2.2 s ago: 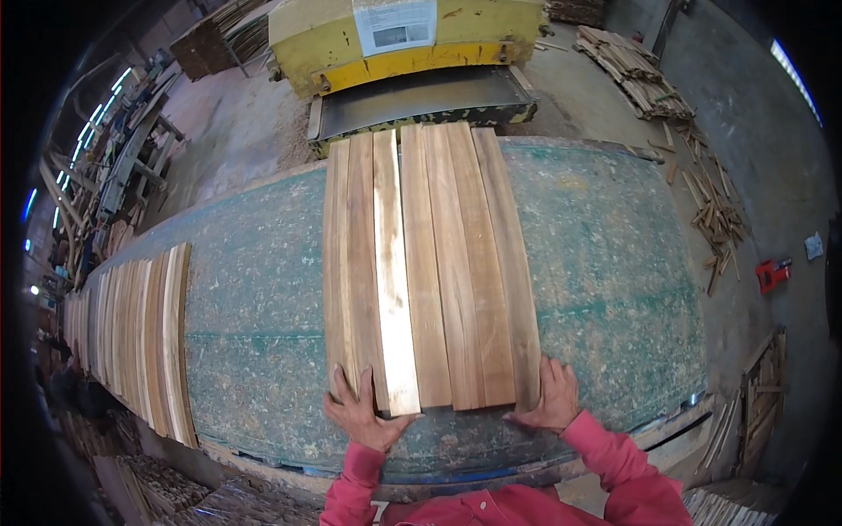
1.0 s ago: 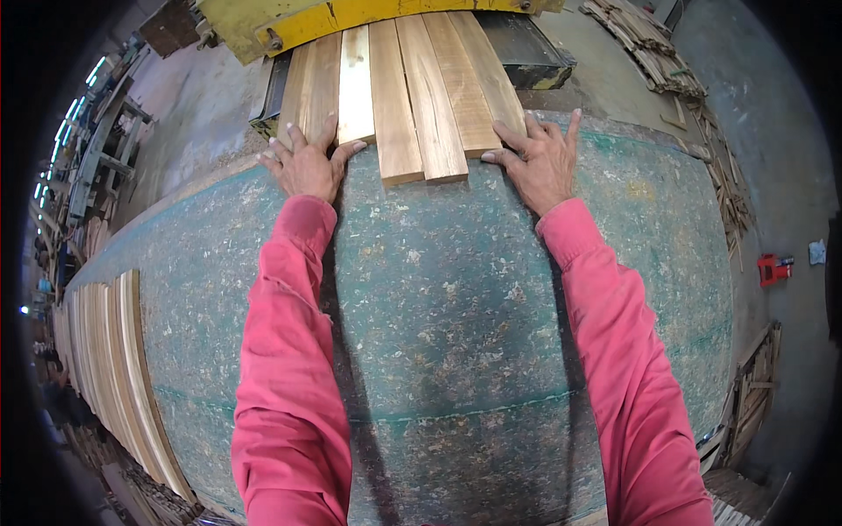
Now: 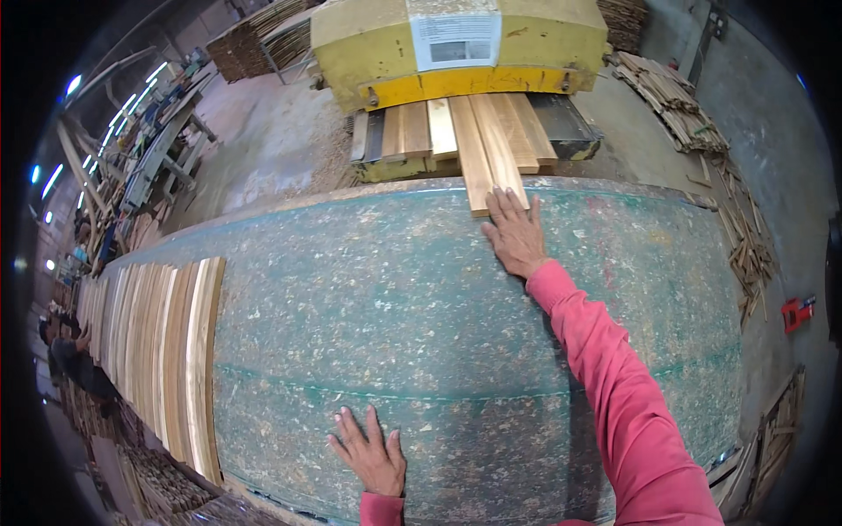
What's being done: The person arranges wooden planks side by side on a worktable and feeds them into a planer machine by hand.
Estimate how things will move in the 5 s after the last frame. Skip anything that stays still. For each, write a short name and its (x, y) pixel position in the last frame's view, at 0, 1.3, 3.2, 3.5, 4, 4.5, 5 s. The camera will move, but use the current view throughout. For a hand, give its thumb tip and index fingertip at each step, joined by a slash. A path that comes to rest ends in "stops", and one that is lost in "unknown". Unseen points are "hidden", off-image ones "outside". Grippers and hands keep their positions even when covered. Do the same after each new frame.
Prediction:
bunch of wooden planks: (474, 131) (447, 124) (447, 124) hidden hidden hidden hidden
bunch of wooden planks: (182, 355) (182, 355) (412, 377) (486, 350) (487, 351) (475, 276) (449, 174)
left hand: (392, 433)/(368, 410) (258, 412)/(227, 397) (307, 406)/(273, 409) (409, 417)/(351, 408) (451, 496)/(399, 445) (446, 434)/(392, 373) (406, 267)/(368, 224)
right hand: (484, 227)/(486, 193) (476, 367)/(487, 337) (465, 472)/(505, 425) (561, 431)/(599, 376) (562, 487)/(611, 434) (568, 427)/(604, 368) (530, 255)/(575, 209)

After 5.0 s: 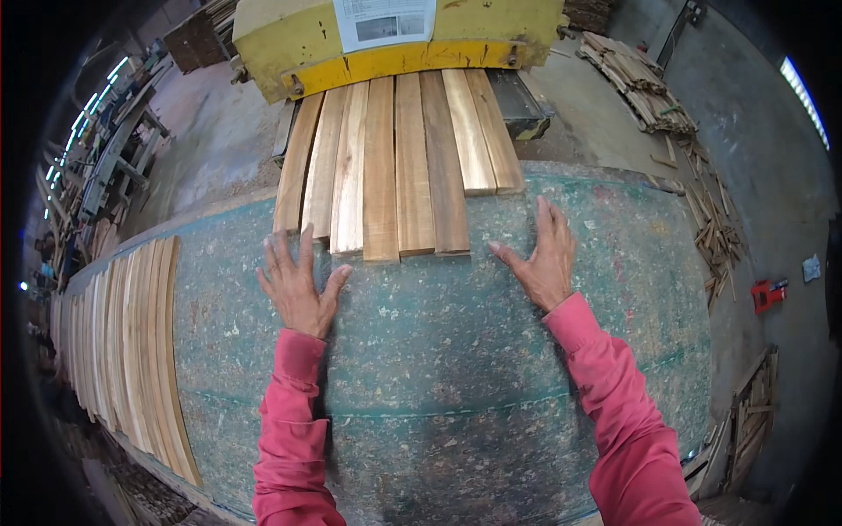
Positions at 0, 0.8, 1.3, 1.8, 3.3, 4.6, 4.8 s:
bunch of wooden planks: (397, 160) (383, 147) (376, 110) (376, 110) (376, 110) hidden hidden
bunch of wooden planks: (147, 348) (147, 348) (147, 348) (147, 348) (210, 360) (386, 378) (383, 364)
left hand: (350, 270)/(306, 224) (349, 203)/(330, 174) (355, 235)/(333, 200) (198, 473)/(175, 465) (159, 358)/(142, 366) (372, 518)/(305, 473) (370, 516)/(310, 472)
right hand: (490, 251)/(541, 198) (413, 215)/(411, 173) (427, 225)/(447, 180) (460, 416)/(474, 384) (448, 404)/(482, 371) (499, 516)/(544, 459) (500, 513)/(540, 453)

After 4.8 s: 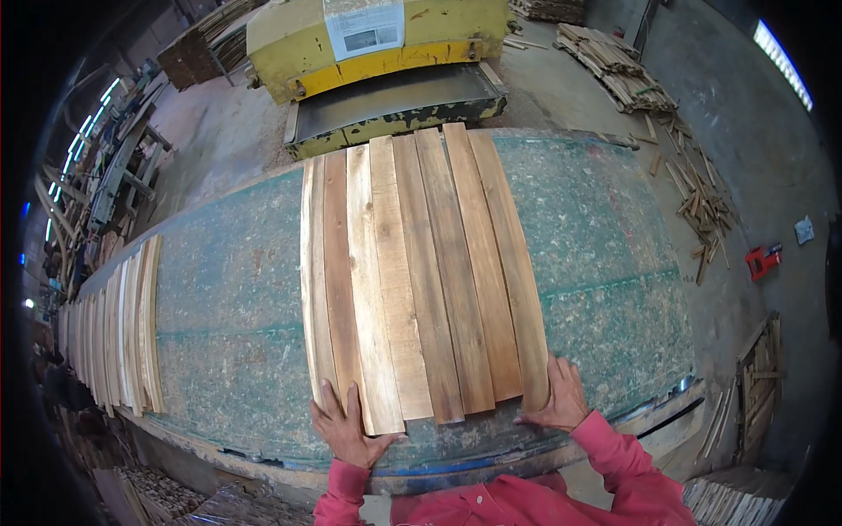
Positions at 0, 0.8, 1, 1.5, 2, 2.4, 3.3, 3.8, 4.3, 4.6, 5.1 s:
bunch of wooden planks: (414, 270) (371, 126) (368, 115) (372, 105) (360, 90) (360, 90) (360, 90) (360, 90) hidden hidden hidden
bunch of wooden planks: (134, 326) (134, 326) (134, 326) (134, 326) (134, 326) (134, 326) (161, 336) (168, 328) (226, 311) (264, 309) (281, 295)
left hand: (404, 431)/(350, 385) (368, 178)/(338, 154) (358, 162)/(335, 140) (360, 141)/(341, 122) (300, 311)/(278, 286) (155, 405)/(141, 405) (126, 386)/(121, 398) (123, 337)/(116, 351) (159, 304)/(145, 319) (197, 317)/(174, 331) (314, 435)/(271, 392)
right hand: (521, 416)/(547, 349) (479, 162)/(481, 143) (467, 142)/(468, 125) (468, 121)/(468, 106) (412, 266)/(410, 237) (427, 262)/(433, 237) (398, 312)/(397, 279) (336, 323)/(358, 300) (318, 330)/(316, 298) (276, 400)/(300, 339) (373, 429)/(362, 372)

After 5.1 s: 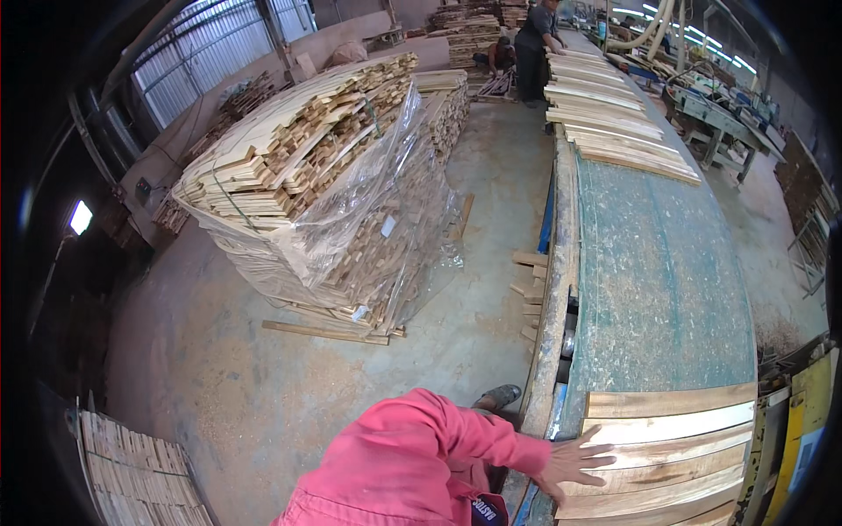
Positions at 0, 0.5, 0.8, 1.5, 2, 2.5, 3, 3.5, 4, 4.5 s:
bunch of wooden planks: (664, 460) (665, 463) (660, 472) (670, 482) (675, 501) (686, 497) (753, 476) (764, 468) hidden hidden
left hand: (567, 506)/(613, 479) (579, 512)/(606, 494) outside/(604, 504) (551, 521)/(602, 503) (567, 454)/(619, 414) (581, 461)/(636, 417) (711, 453)/(744, 416) (749, 443)/(767, 428) (759, 438)/(769, 436) (693, 318)/(693, 320)
right hand: outside outside outside outside outside outside outside (731, 523)/outside unknown

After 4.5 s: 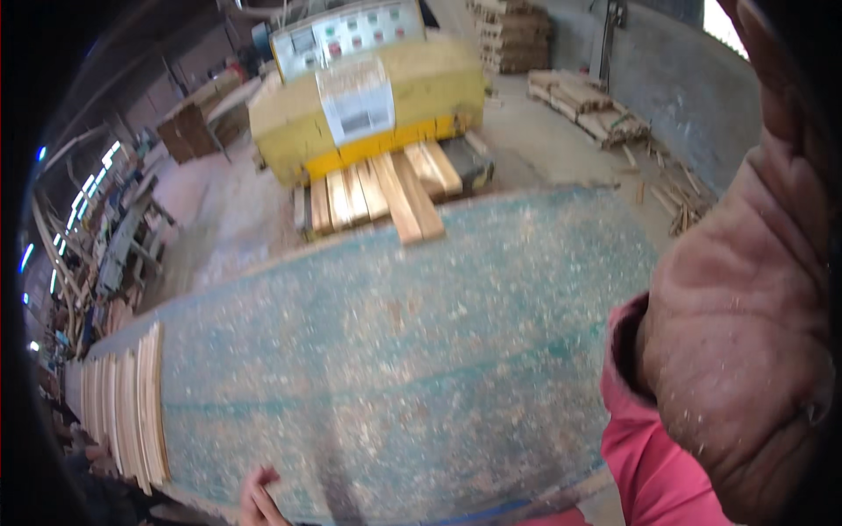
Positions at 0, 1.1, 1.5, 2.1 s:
left hand: (254, 484)/(258, 465) outside outside outside

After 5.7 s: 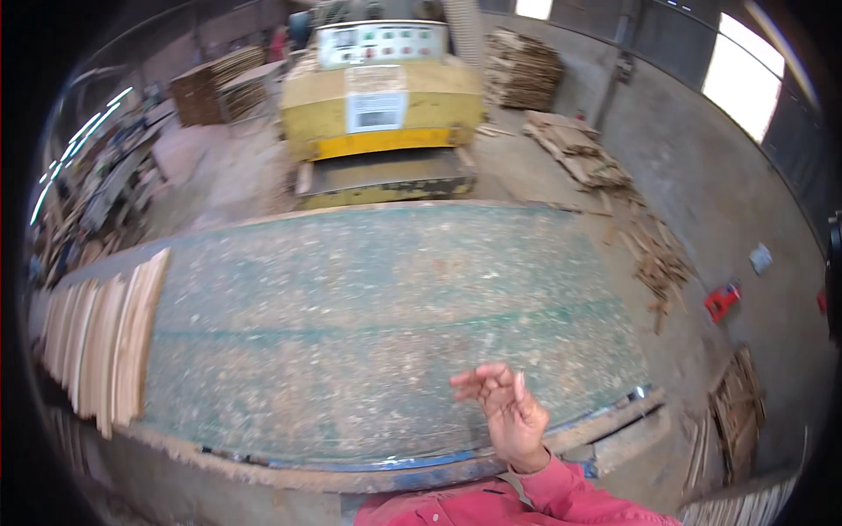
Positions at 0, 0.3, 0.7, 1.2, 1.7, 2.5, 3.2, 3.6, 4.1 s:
bunch of wooden planks: (121, 342) (121, 342) (121, 342) (150, 345) (155, 354) (162, 368) (167, 360) (175, 342) (192, 269)
right hand: (523, 374)/(475, 372) (410, 375)/(382, 382) (265, 384)/(271, 380) (190, 400)/(195, 365) (219, 425)/(228, 402) (170, 469)/(175, 443) (205, 496)/(213, 446) (194, 479)/(195, 426) (198, 374)/(207, 320)

